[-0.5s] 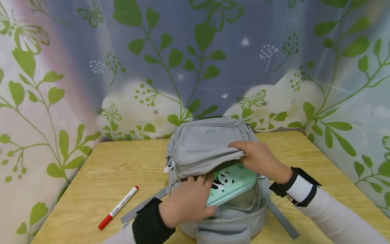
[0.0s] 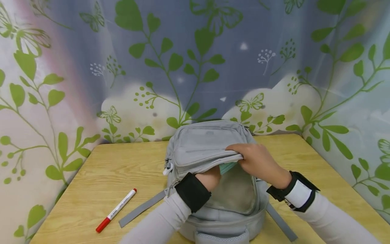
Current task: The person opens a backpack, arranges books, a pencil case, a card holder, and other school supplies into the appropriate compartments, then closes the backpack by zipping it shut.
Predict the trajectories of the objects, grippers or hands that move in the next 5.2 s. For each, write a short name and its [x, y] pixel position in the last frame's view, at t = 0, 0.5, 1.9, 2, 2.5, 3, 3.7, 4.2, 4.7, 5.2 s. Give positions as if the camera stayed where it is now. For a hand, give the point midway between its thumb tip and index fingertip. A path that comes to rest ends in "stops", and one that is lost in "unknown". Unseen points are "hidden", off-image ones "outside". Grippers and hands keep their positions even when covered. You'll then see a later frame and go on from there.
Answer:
right hand: [230, 152] [230, 155] [200, 183] [199, 183] [203, 184] [208, 218] [230, 215] [264, 181] [254, 152] [249, 163]

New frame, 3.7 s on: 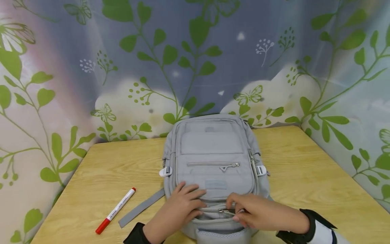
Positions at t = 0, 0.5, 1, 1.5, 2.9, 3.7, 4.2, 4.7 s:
right hand: [232, 213] [265, 176] [253, 147] [249, 158] [236, 209] [224, 195] [227, 195] [228, 199]

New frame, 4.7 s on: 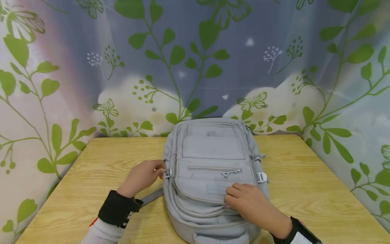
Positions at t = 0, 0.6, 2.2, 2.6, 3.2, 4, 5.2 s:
left hand: [167, 169] [138, 179] unknown
right hand: [228, 204] [226, 203] [232, 152] [232, 166] [222, 182] [212, 168] unknown

